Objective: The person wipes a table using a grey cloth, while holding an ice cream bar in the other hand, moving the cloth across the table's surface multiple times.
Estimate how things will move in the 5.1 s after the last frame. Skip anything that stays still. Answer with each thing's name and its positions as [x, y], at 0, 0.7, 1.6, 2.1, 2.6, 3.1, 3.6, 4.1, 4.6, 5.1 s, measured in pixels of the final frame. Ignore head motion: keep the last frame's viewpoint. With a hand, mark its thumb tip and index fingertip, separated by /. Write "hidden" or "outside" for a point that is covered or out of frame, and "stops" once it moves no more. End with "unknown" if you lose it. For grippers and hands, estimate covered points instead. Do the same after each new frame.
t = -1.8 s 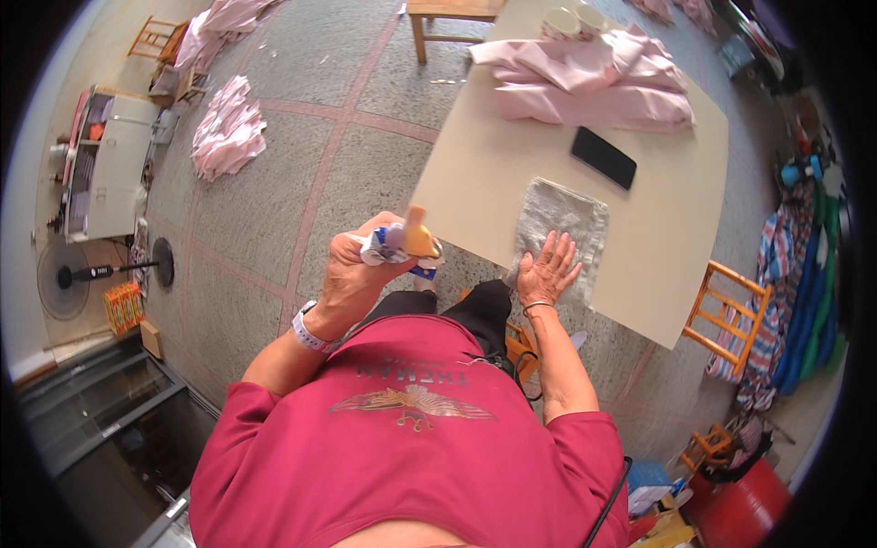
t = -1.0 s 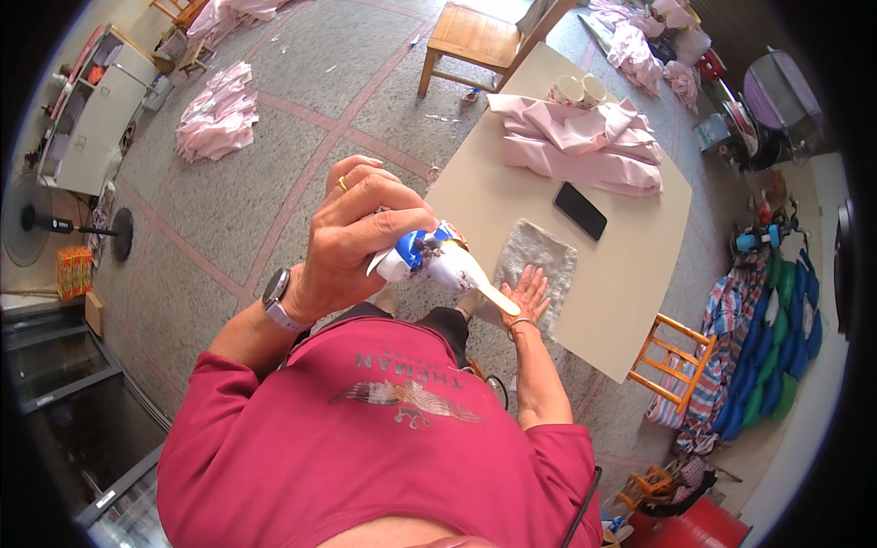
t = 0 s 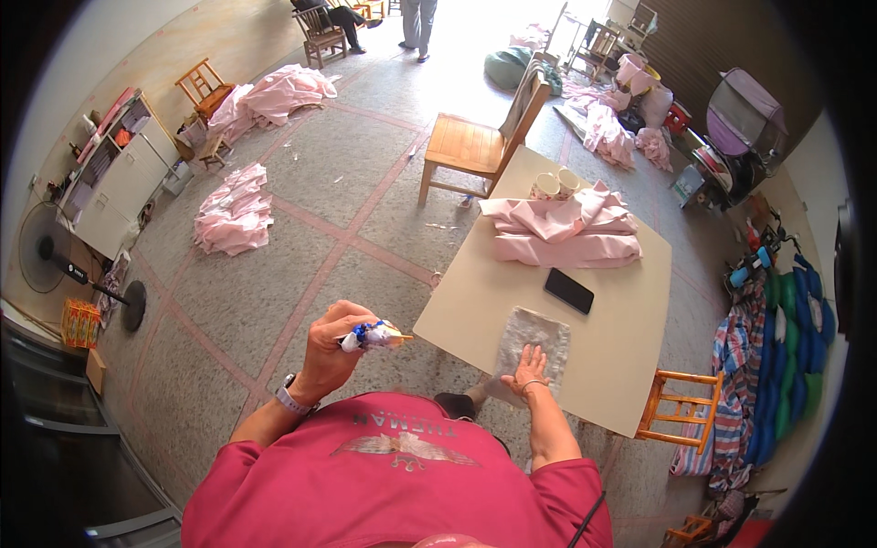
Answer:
grey cloth: [530, 348] [531, 351] [531, 350] [531, 351] [532, 352] [532, 353] [533, 352] [533, 351] [533, 350] [501, 340]
ice cream bar: [386, 336] [357, 287] [416, 342] [387, 394] [407, 474] [395, 471] [383, 467] [392, 477] [344, 383] [303, 365]
blue and white ice cream wrapper: [360, 336] [334, 291] [375, 314] [340, 360] [371, 448] [390, 446] [350, 454] [359, 445] [320, 357] [284, 358]
left hand: [376, 341]/[381, 323] [357, 298]/[357, 284] [397, 309]/[397, 282] [354, 337]/[360, 318] [378, 405]/[387, 413] [390, 419]/[402, 425] [379, 407]/[388, 415] [384, 400]/[389, 399] [351, 347]/[340, 332] [306, 354]/[303, 347]

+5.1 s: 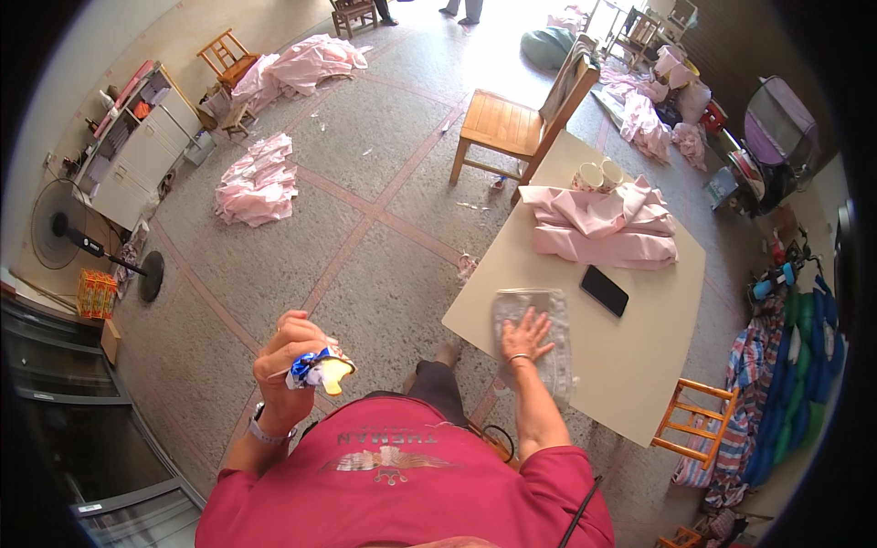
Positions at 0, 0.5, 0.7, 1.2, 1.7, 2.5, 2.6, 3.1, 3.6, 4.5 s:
grey cloth: [532, 337] [533, 345] [539, 352] [509, 335] [538, 350] [598, 383] [613, 381] [667, 314] [680, 276] [578, 376]
ice cream bar: [329, 373] [375, 363] [376, 363] [382, 357] [386, 356] [547, 366] [578, 361] [651, 327] [658, 312] [548, 342]
blue and white ice cream wrapper: [308, 364] [354, 354] [355, 354] [363, 347] [380, 344] [543, 352] [574, 345] [649, 316] [656, 302] [549, 329]
left hand: [333, 360]/[330, 353] [379, 356]/[379, 347] [380, 354]/[380, 348] [389, 353]/[391, 340] [404, 357]/[400, 342] [551, 362]/[556, 355] [582, 355]/[583, 349] [654, 328]/[646, 320] [662, 313]/[649, 308] [562, 349]/[551, 334]
right hand: [507, 324]/[533, 310] [504, 349]/[516, 323] [508, 353]/[525, 329] [468, 339]/[480, 312] [503, 338]/[521, 315] [571, 378]/[590, 359] [590, 371]/[607, 353] [650, 303]/[661, 287] [673, 260]/[683, 253] [551, 362]/[576, 349]

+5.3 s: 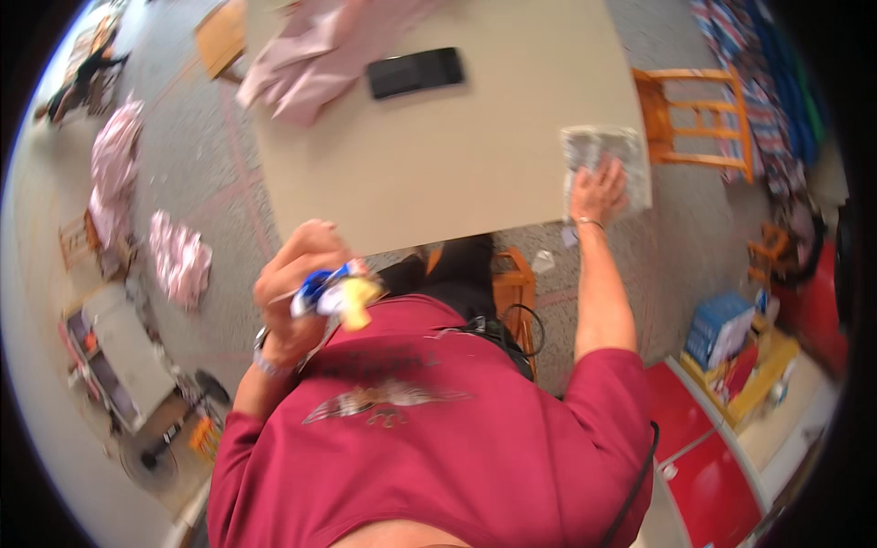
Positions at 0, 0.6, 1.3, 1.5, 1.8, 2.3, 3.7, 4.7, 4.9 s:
grey cloth: [604, 167] [499, 172] [472, 171] [470, 174] [463, 173] hidden [512, 156] [525, 163] [514, 180]
ice cream bar: [351, 300] [329, 470] hidden hidden hidden [260, 513] [284, 364] [305, 380] [345, 355]
blue and white ice cream wrapper: [321, 289] [288, 419] [254, 522] [258, 528] [274, 524] [249, 491] [246, 348] [275, 363] [311, 334]
left hand: [348, 285]/[345, 267] [308, 384]/[295, 380] [262, 485]/[257, 488] [260, 522]/[284, 503] [276, 508]/[292, 489] [246, 441]/[235, 443] [283, 338]/[251, 322] [329, 353]/[299, 331] [376, 334]/[347, 302]
right hand: [581, 171]/[606, 156] [471, 185]/[480, 150] [442, 189]/[444, 151] [438, 190]/[439, 152] [435, 191]/[433, 152] unknown

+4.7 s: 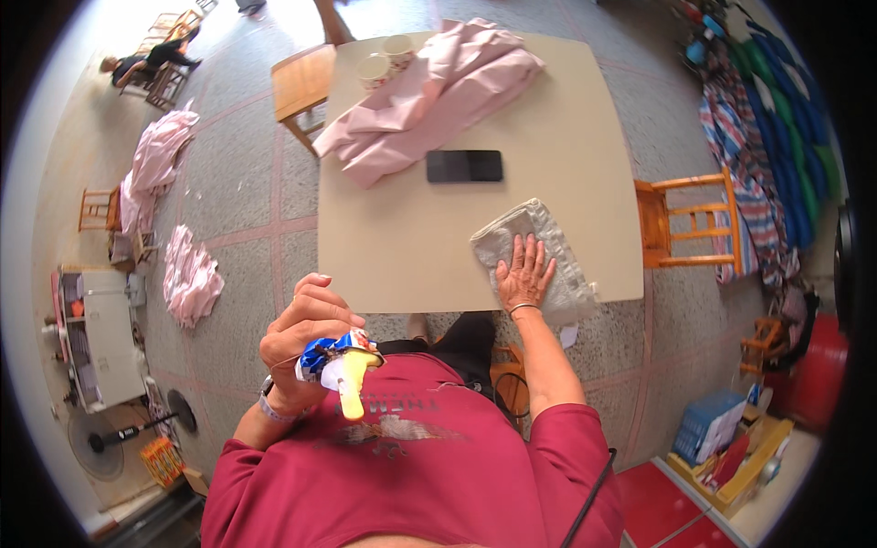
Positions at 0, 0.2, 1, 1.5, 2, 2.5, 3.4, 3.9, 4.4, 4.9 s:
grey cloth: [534, 260] [523, 274] [584, 184] [590, 196] [571, 263] [519, 255] [502, 248] [514, 240] [520, 244] [501, 243]
ice cream bar: [347, 377] [391, 359] [549, 237] [559, 246] [532, 246] [386, 261] [390, 450] [368, 405] [326, 368] [300, 286]
blue and white ice cream wrapper: [325, 356] [368, 336] [528, 216] [540, 227] [503, 239] [405, 232] [440, 339] [444, 303] [402, 278] [346, 251]
left hand: [373, 360]/[355, 334] [418, 349]/[404, 318] [563, 232]/[545, 206] [571, 240]/[557, 216] [528, 239]/[526, 224] [425, 252]/[435, 242] [536, 358]/[553, 375] [530, 339]/[532, 343] [481, 318]/[481, 310] [357, 269]/[371, 264]
right hand: [502, 264]/[519, 237] [494, 283]/[513, 256] [553, 182]/[563, 156] [564, 192]/[575, 167] [539, 283]/[546, 250] [486, 285]/[479, 253] [484, 288]/[477, 253] [479, 290]/[477, 253] [492, 286]/[483, 255] [465, 276]/[459, 243]

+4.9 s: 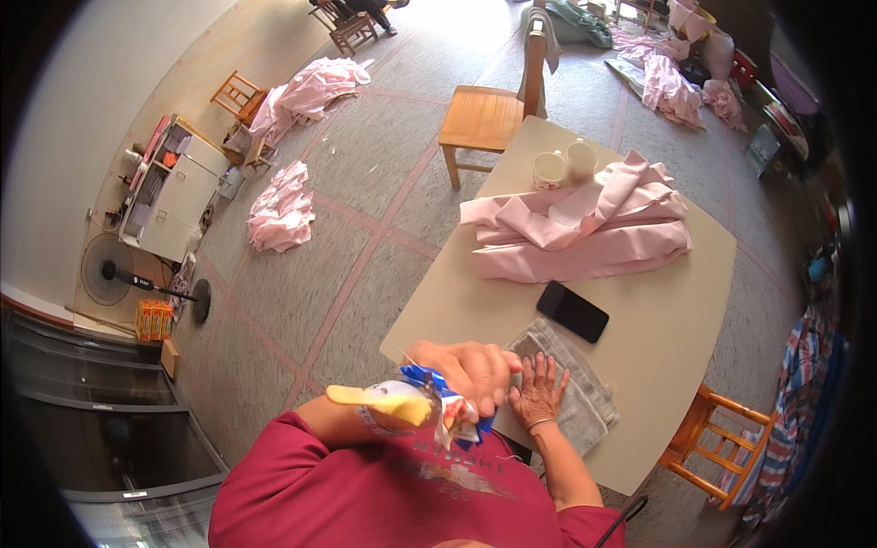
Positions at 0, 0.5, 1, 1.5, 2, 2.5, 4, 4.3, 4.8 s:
grey cloth: [559, 384] [542, 395] [519, 354] [608, 415] [605, 435] [670, 361] [673, 356] [693, 295] [707, 250]
ice cream bar: [393, 403] [383, 377] [375, 396] [482, 425] [538, 445] [621, 489] [672, 467] [706, 441] [700, 449]
blue and white ice cream wrapper: [444, 400] [420, 383] [411, 403] [503, 434] [549, 451] [628, 483] [673, 459] [707, 433] [699, 440]
left hand: [444, 423]/[456, 421] [419, 379]/[433, 387] [411, 396]/[418, 406] [505, 435]/[502, 437] [556, 450]/[548, 453] [636, 485]/[624, 484] [680, 464]/[677, 460] [715, 437]/[705, 435] [706, 434]/[701, 436]
right hand: [513, 390]/[527, 361] [501, 404]/[510, 374] [470, 359]/[476, 327] [580, 398]/[606, 380] [572, 425]/[594, 405] [646, 366]/[663, 344] [658, 374]/[666, 349] [680, 309]/[685, 285] [697, 256]/[700, 234]

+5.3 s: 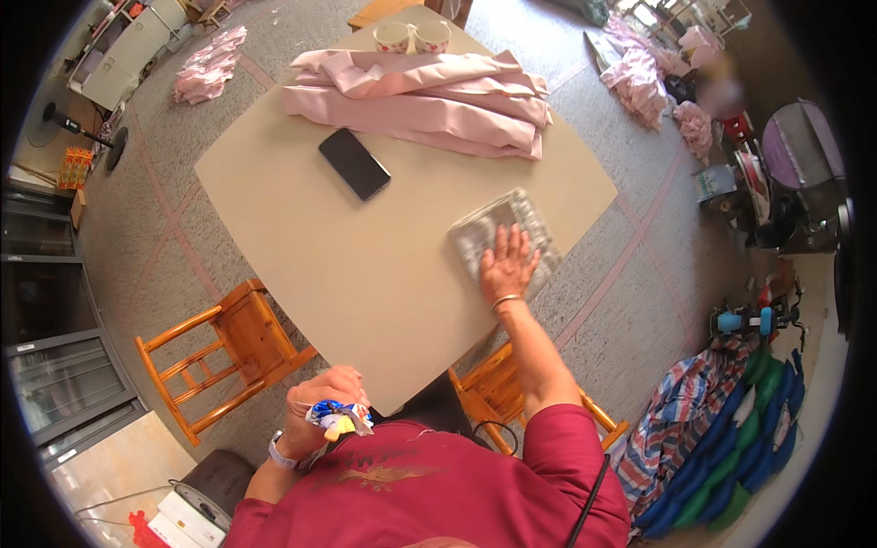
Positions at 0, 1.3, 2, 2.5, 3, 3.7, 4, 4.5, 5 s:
grey cloth: [504, 247] [344, 296] [338, 398] stops
ice cream bar: [337, 426] [241, 459] [270, 412] [272, 448] [271, 461] [260, 483] [271, 477] outside outside
blue and white ice cream wrapper: [337, 414] [234, 454] [257, 425] [268, 441] [259, 451] [253, 453] [251, 456] [249, 445] [256, 445]
left hand: [364, 422]/[358, 412] [249, 460]/[252, 445] [276, 431]/[274, 428] [281, 445]/[274, 441] [274, 454]/[269, 452] [266, 455]/[253, 451] [266, 462]/[248, 452] [263, 448]/[251, 443] [271, 450]/[257, 441]
right hand: [487, 253]/[502, 227] [319, 310]/[311, 277] [360, 328]/[356, 321] [281, 463]/[272, 456] [288, 474]/[280, 476] [281, 493]/[277, 498] [289, 490]/[295, 492] outside unknown

